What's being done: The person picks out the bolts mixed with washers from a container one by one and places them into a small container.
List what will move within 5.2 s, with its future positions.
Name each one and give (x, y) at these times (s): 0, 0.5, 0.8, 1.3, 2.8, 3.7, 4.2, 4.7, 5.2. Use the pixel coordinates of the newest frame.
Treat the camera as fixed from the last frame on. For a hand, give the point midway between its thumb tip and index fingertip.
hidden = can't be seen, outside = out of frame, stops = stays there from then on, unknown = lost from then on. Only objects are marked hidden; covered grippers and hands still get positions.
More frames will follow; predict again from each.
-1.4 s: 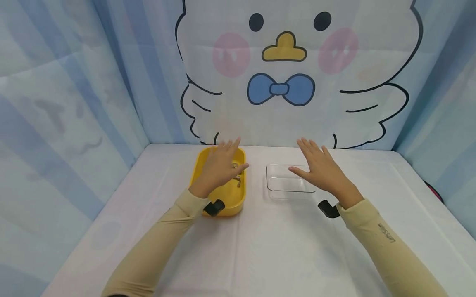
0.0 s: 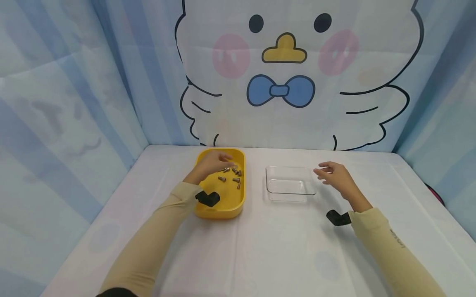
left hand: (236, 162) (234, 163) (231, 164) (229, 168) (228, 174) (226, 178) (226, 178) (228, 179) (230, 179)
right hand: (317, 167) (315, 170) (312, 174) (310, 174) stops

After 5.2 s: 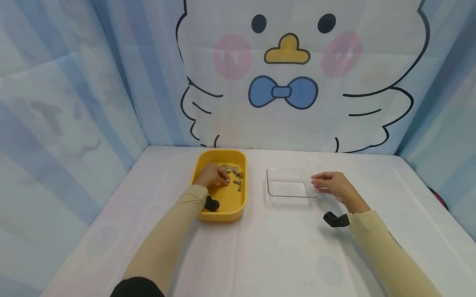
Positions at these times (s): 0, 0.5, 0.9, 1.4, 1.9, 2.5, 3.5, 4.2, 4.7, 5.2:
small metal bolt: (228, 181) (227, 182) (228, 180) (229, 175) (230, 170) (239, 161) (271, 169) (280, 179) (282, 186) (289, 200)
left hand: (230, 181) (230, 181) (232, 181) (232, 176) (233, 169) (242, 159) (274, 165) (284, 176) (284, 180) (283, 176)

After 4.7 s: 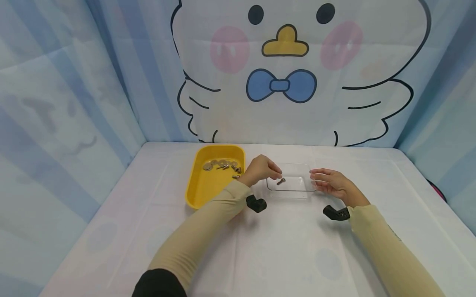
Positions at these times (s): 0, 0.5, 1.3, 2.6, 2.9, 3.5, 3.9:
small metal bolt: (281, 181) (288, 195) stops
left hand: (282, 175) (282, 171) (265, 160) (237, 178) (239, 179) (243, 178) (244, 177)

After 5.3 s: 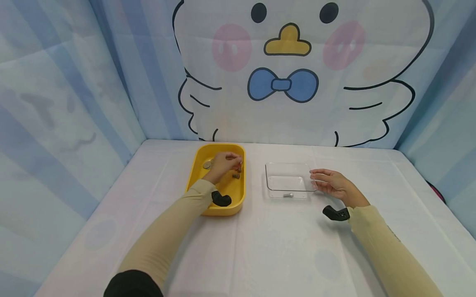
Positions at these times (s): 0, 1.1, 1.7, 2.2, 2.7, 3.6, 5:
small metal bolt: (241, 164) (251, 153) (267, 156) (278, 165) (282, 171) (282, 176) (289, 191)
left hand: (243, 159) (252, 149) (268, 153) (280, 160) (284, 167) (284, 174) (282, 167)

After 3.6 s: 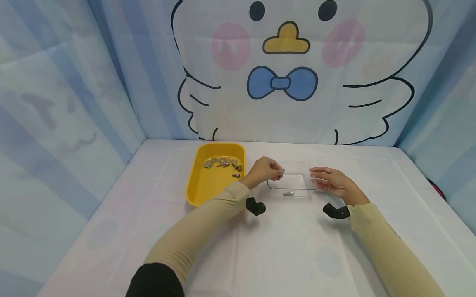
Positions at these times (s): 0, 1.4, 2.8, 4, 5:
small metal bolt: (282, 175) (289, 189) stops
left hand: (284, 173) (281, 166) (248, 157) (235, 171) (240, 171)

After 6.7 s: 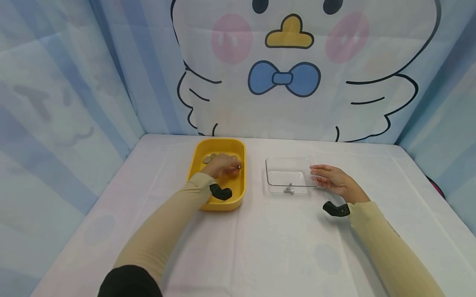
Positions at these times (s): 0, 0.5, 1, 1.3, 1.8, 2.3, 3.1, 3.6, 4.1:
small metal bolt: (239, 167) (240, 159) (239, 153) (241, 151) (252, 150) (262, 154) (272, 164) (270, 170) (270, 171)
left hand: (242, 163) (242, 153) (241, 148) (244, 146) (253, 145) (264, 149) (275, 160) (273, 167) (273, 167)

